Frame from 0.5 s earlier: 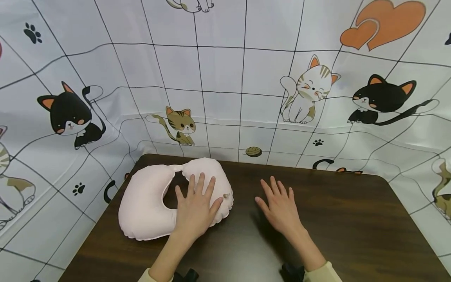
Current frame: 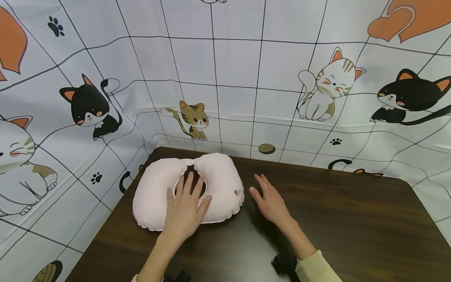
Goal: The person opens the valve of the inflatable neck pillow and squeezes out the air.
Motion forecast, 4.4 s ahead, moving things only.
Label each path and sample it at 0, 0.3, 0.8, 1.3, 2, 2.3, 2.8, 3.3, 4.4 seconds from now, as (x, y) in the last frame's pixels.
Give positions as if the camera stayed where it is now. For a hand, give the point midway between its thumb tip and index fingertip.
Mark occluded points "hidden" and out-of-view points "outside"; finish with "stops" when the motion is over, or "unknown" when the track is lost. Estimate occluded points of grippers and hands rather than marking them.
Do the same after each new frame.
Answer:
pink inflatable neck pillow: (200, 202) (200, 202) (189, 205) (192, 208) (202, 214) (206, 215) (219, 217) (236, 219) (254, 222)
left hand: (204, 186) (183, 184) (150, 183) (146, 186) (151, 188) (158, 188) (172, 189) (188, 189) (206, 192)
right hand: (250, 181) (246, 175) (237, 170) (231, 174) (238, 178) (244, 180) (256, 186) (272, 189) (296, 198)

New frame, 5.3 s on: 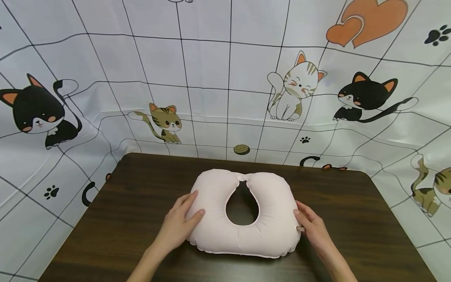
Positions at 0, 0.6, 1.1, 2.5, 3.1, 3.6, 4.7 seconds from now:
left hand: (199, 200) (204, 201) (208, 203) unknown
right hand: (291, 205) (298, 206) (305, 212) (301, 228) (304, 224) (305, 221) (283, 170)

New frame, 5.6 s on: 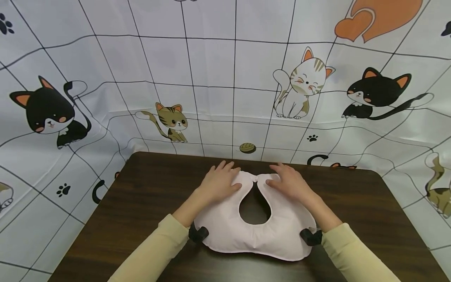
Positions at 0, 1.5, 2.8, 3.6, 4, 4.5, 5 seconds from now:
left hand: (238, 176) (235, 179) (231, 191) (229, 192) (229, 196) (229, 199) unknown
right hand: (267, 173) (274, 178) (272, 191) unknown

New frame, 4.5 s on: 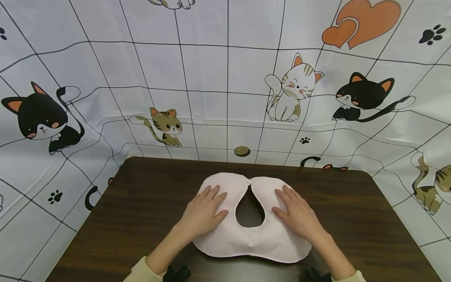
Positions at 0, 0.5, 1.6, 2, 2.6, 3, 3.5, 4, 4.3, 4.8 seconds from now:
right hand: (273, 199) (270, 200) (273, 202) (273, 207) (271, 209) (271, 209) (273, 211) (272, 217) (271, 219) (269, 222)

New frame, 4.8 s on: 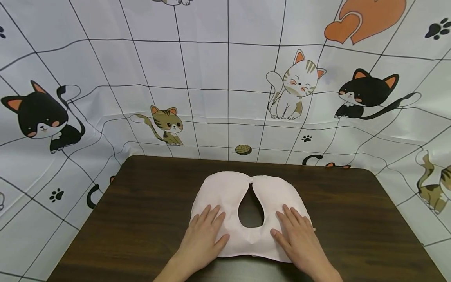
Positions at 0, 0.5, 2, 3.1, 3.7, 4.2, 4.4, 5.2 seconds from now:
left hand: (224, 223) (224, 226) (222, 235) (240, 243) (237, 244) (239, 243) (239, 235) (238, 187)
right hand: (270, 221) (272, 221) (275, 229) (260, 237) (257, 240) (254, 239) (257, 232) (265, 185)

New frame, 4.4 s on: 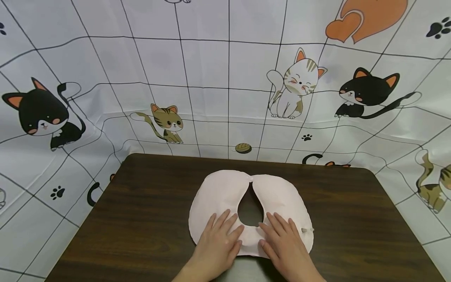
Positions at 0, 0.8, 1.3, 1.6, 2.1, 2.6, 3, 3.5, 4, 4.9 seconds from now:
left hand: (239, 233) (238, 185) (237, 184) (236, 185) (234, 184) (227, 191) (225, 193) (225, 197) (225, 198) (226, 201)
right hand: (256, 230) (265, 183) (259, 187) (259, 188) (261, 189) (265, 194) (265, 195) (263, 198) unknown

